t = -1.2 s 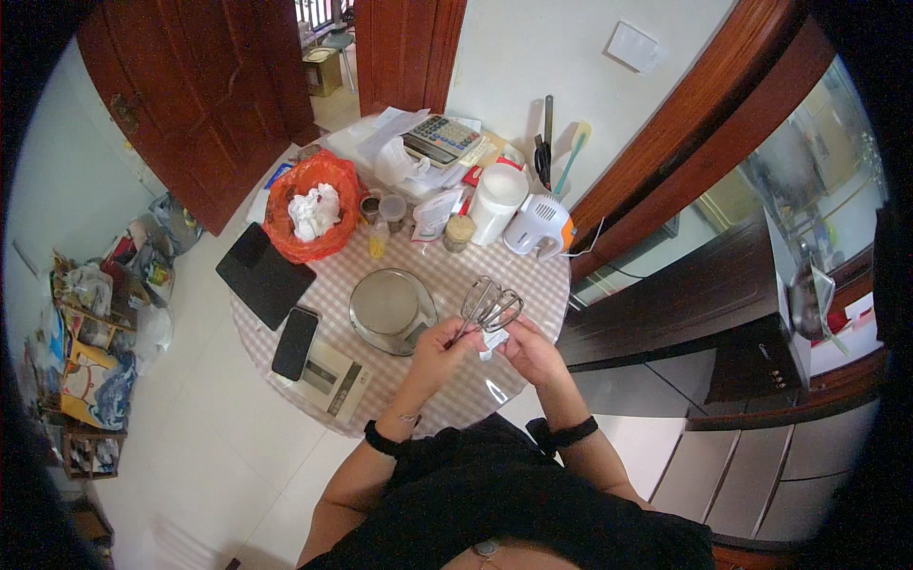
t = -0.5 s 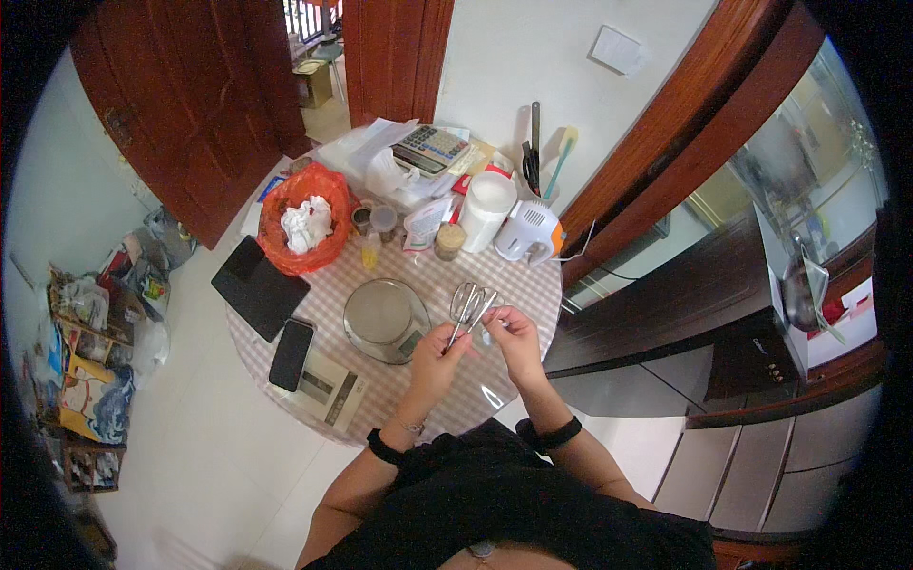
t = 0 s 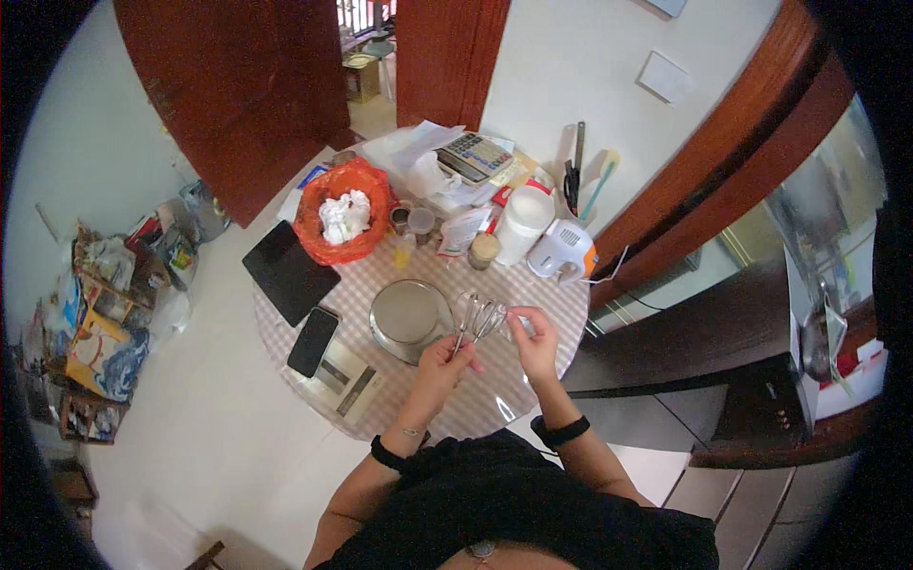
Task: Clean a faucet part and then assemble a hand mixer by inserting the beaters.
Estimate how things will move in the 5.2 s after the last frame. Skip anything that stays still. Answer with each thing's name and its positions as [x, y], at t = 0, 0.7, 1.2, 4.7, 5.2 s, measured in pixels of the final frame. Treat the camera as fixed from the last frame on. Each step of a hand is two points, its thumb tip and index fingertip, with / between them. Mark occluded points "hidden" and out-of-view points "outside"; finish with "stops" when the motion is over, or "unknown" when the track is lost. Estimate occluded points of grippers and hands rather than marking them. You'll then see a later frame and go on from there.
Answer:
metal wire beater: [486, 321] [460, 320] [455, 331] [538, 314] hidden
metal wire beater: [469, 318] [448, 320] [444, 321] [514, 318] [459, 296]
crumpled white tissue: [524, 326] [465, 279] [491, 274] stops
left hand: [472, 346]/[475, 349] [451, 348]/[463, 351] [471, 342]/[477, 334] [543, 322]/[540, 307] [484, 293]/[486, 290]
right hand: [511, 317]/[511, 312] [482, 304]/[482, 289] [554, 268]/[570, 262] unknown

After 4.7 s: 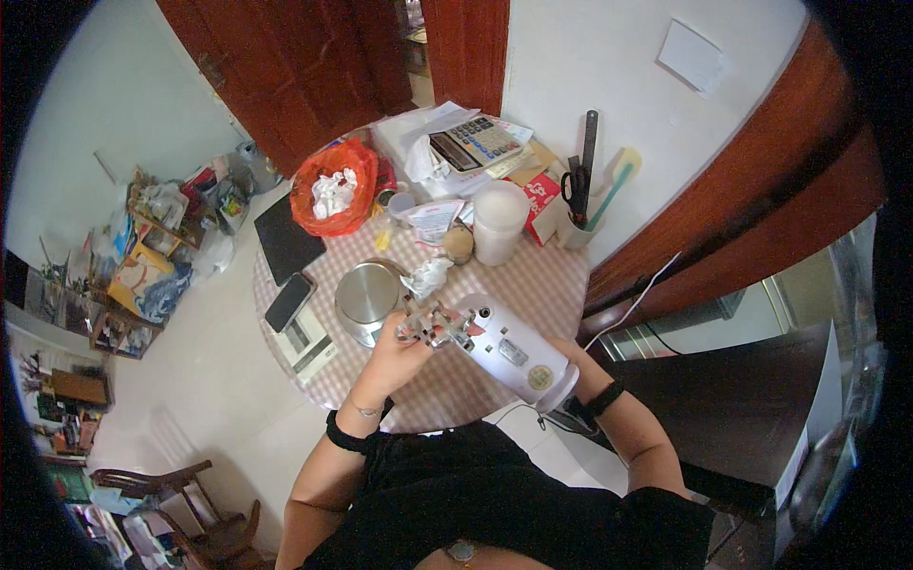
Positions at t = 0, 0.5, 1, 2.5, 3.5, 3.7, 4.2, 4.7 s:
white hand mixer: hidden hidden hidden [504, 322] [512, 337] [509, 345] [500, 364] [502, 375]
metal wire beater: [447, 329] hidden hidden [466, 352] [467, 346] [470, 350] [458, 389] [448, 403]
metal wire beater: [415, 326] [387, 289] [442, 277] [378, 301] [380, 277] [373, 285] [425, 320] [451, 357]
crumpled white tissue: [427, 276] [427, 276] [427, 276] [395, 314] hidden hidden [393, 295] [393, 295]
left hand: [450, 339]/[452, 322] [414, 292]/[420, 289] [435, 289]/[433, 287] [394, 329]/[393, 314] [400, 294]/[421, 294] [413, 303]/[431, 292] [431, 339]/[448, 330] [454, 363]/[466, 339]

